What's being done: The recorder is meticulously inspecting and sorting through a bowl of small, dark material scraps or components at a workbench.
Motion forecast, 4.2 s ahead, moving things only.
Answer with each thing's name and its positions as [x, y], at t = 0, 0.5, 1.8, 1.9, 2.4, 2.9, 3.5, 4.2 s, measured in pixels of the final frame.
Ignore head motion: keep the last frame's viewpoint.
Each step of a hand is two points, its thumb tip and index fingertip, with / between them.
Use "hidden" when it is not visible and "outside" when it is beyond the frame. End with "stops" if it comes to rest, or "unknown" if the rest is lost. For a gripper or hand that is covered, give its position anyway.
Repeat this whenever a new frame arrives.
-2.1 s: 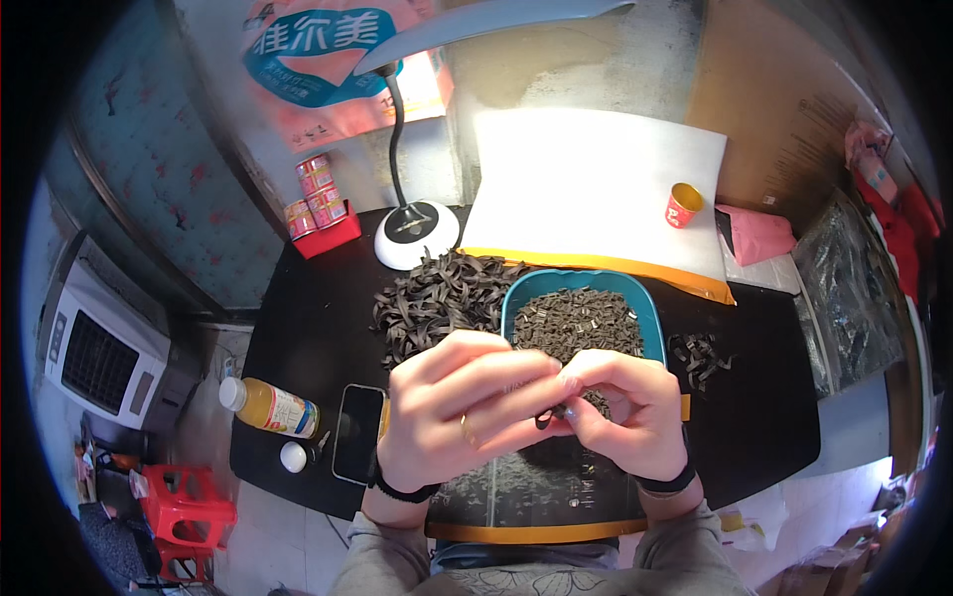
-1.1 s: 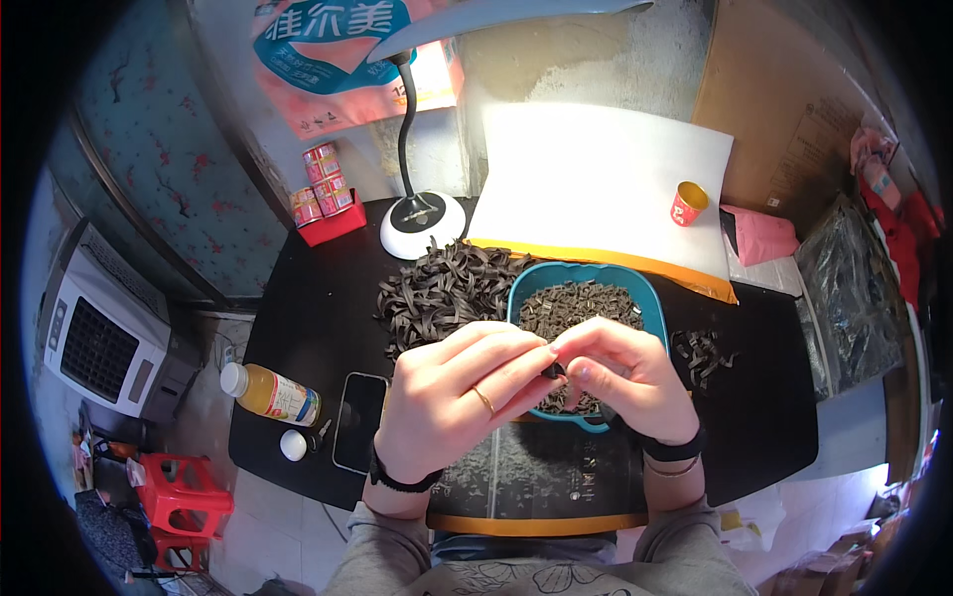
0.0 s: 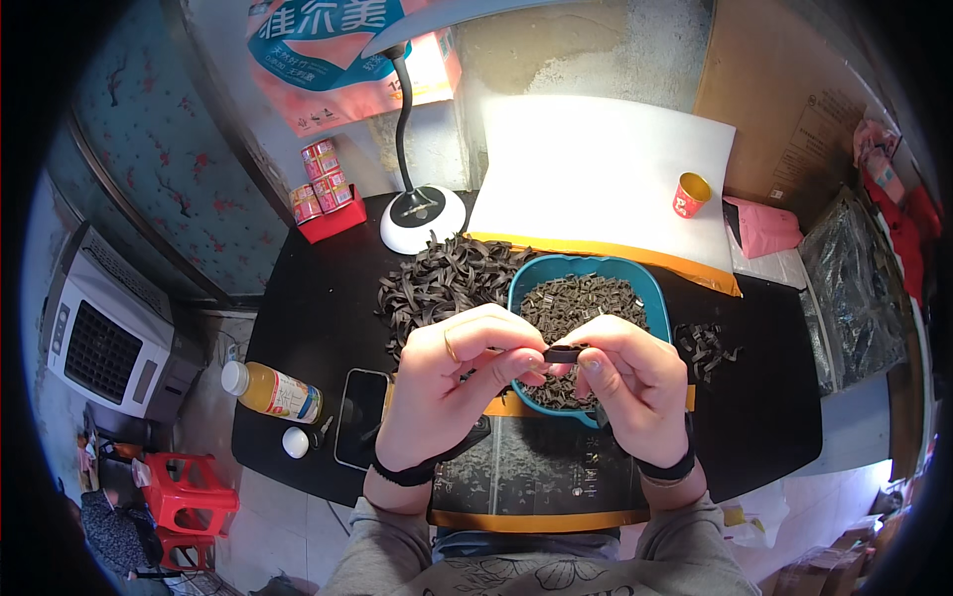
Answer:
dark fabric strip: [560, 355] [565, 352] [705, 326] hidden hidden hidden hidden hidden
dark fabric strip: hidden hidden hidden hidden hidden hidden [489, 267] [532, 358]
small dark buckle: hidden hidden hidden hidden hidden [575, 373] [591, 360] [551, 345]
left hand: [537, 364]/[540, 348] [543, 371]/[548, 350] [500, 301]/[497, 289] [479, 297]/[474, 286] [499, 314]/[500, 308] [484, 301]/[490, 298] [476, 273]/[480, 263] [532, 368]/[509, 351]
right hand: [575, 359]/[562, 348] [573, 363]/[571, 345] [712, 316]/[722, 321] [720, 327]/[730, 330] [591, 382]/[588, 362] [584, 382]/[582, 372] [596, 371]/[599, 357] [554, 362]/[551, 333]

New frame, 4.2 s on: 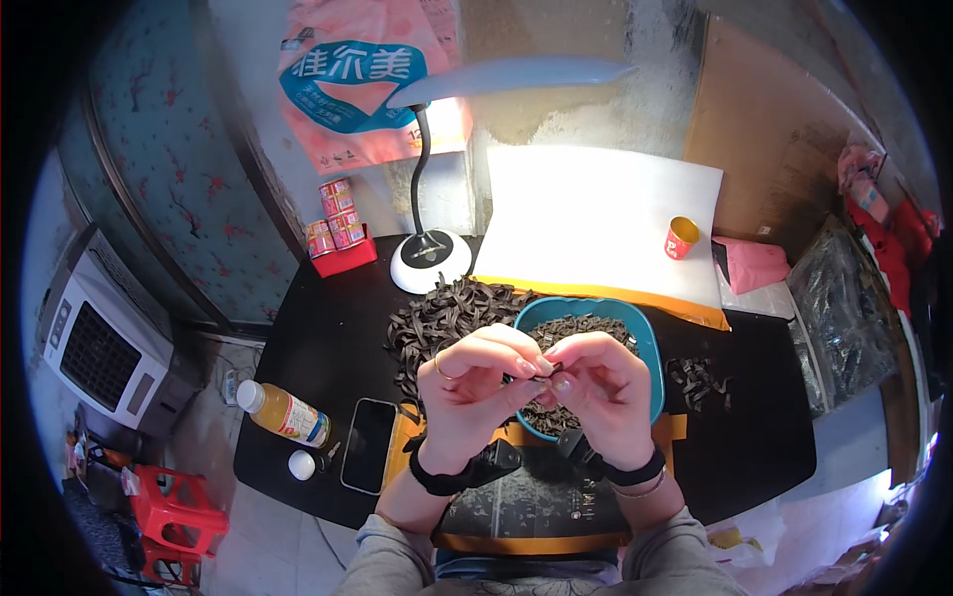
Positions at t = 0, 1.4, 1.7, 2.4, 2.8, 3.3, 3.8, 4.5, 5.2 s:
dark fabric strip: [539, 378] [560, 408] [539, 400] [553, 411] [555, 415] [557, 417] [557, 418] [558, 421] [565, 415]
small dark buckle: [555, 368] [573, 403] [565, 407] [569, 410] stops
left hand: [539, 388]/[521, 371] [553, 411]/[559, 396] [551, 413]/[542, 377] [532, 409]/[539, 376] [538, 425]/[548, 407] [541, 428]/[550, 411] [537, 428]/[549, 412] [537, 428]/[548, 414] [555, 417]/[565, 386]
right hand: [557, 382]/[555, 358] [571, 420]/[573, 390] [570, 420]/[571, 390] [565, 424]/[566, 394] [567, 430]/[568, 395] unknown

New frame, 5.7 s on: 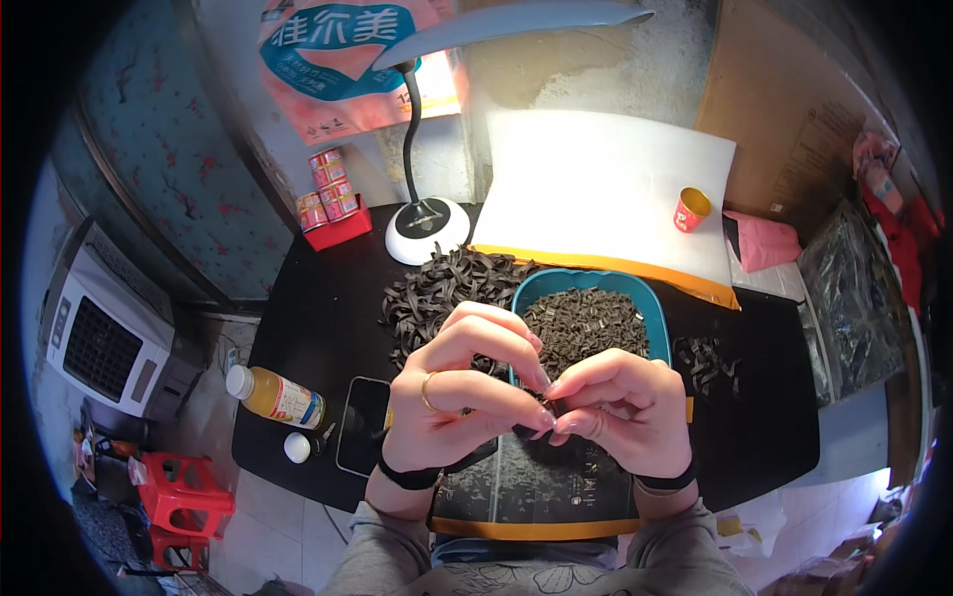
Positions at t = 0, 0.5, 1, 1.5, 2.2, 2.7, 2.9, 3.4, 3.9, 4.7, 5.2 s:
dark fabric strip: [548, 405] [559, 401] [537, 422] [553, 420] [545, 413] [560, 410] [561, 394] [546, 396] [546, 397] [703, 350] hidden
left hand: [542, 432]/[547, 414] [539, 407]/[543, 401] [531, 411]/[529, 396] [544, 428]/[528, 408] [540, 426]/[532, 403] [549, 420]/[558, 390] [541, 407]/[544, 382] [531, 412]/[542, 376] [544, 415]/[544, 382] [495, 313]/[489, 306] [494, 303]/[491, 295]
right hand: [557, 421]/[555, 383] [557, 415]/[569, 386] [550, 422]/[548, 394] [562, 424]/[549, 406] [551, 422]/[542, 395] [570, 410]/[578, 370] [574, 404]/[585, 366] [574, 396]/[559, 371] [559, 403]/[549, 392] [710, 352]/[718, 346] [582, 394]/[584, 382]

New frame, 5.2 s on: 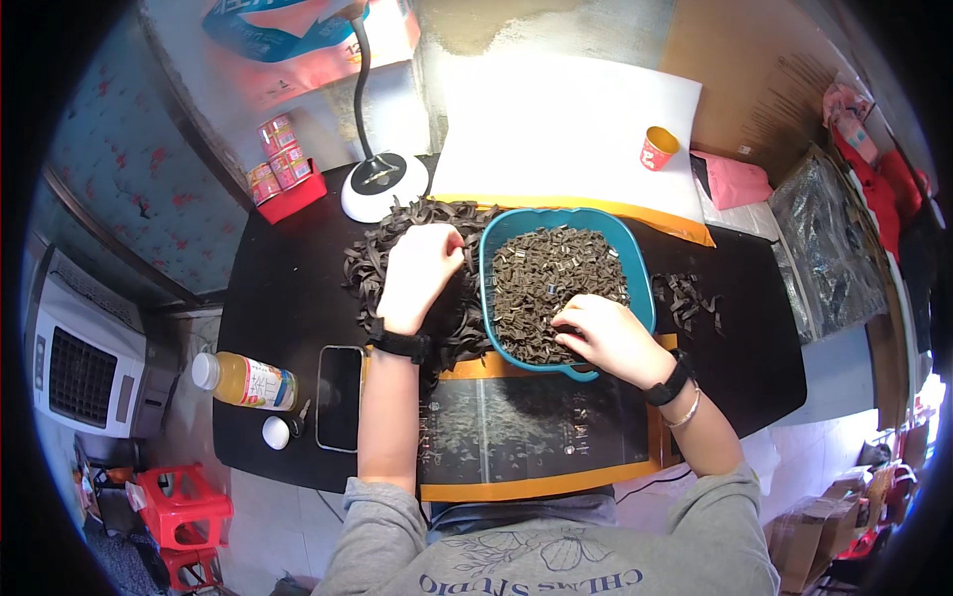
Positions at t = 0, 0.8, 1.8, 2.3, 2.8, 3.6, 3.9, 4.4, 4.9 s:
dark fabric strip: hidden [495, 214] [559, 356] [549, 352] [566, 357] [553, 349] [543, 342] [512, 309] [520, 307]
small dark buckle: hidden [570, 313] [568, 351] [566, 354] [570, 358] [555, 350] [550, 342] hidden hidden
left hand: [458, 252]/[454, 244] [476, 223]/[486, 211] [541, 359]/[543, 346] [561, 376]/[520, 336] [562, 371]/[584, 332] [548, 377]/[546, 355] [532, 360]/[527, 351] [520, 341]/[514, 328] [531, 352]/[524, 325]
right hand: [561, 338]/[561, 325] [580, 301]/[584, 300] [559, 371]/[565, 331] [560, 367]/[560, 333] [560, 368]/[556, 329] [549, 366]/[555, 330] [547, 359]/[555, 325] [540, 343]/[541, 317] [551, 346]/[539, 318]

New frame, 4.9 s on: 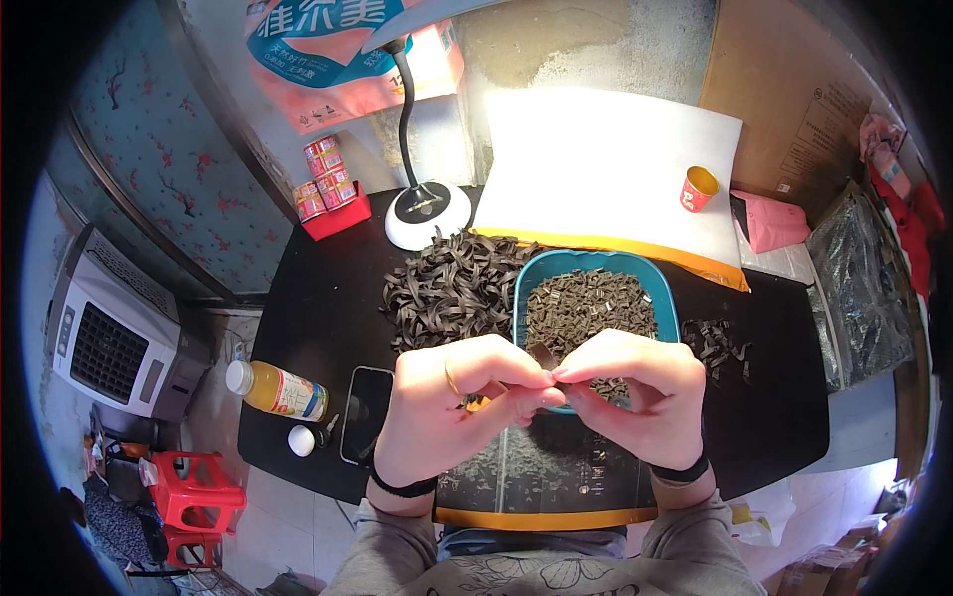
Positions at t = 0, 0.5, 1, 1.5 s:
dark fabric strip: [543, 359] [553, 416] [567, 406] [570, 386]
left hand: [550, 403]/[546, 377] [565, 428]/[567, 389] [567, 415]/[552, 384] [550, 399]/[538, 371]
right hand: [571, 397]/[560, 372] [578, 416]/[577, 364] [594, 410]/[605, 365] [601, 404]/[607, 367]

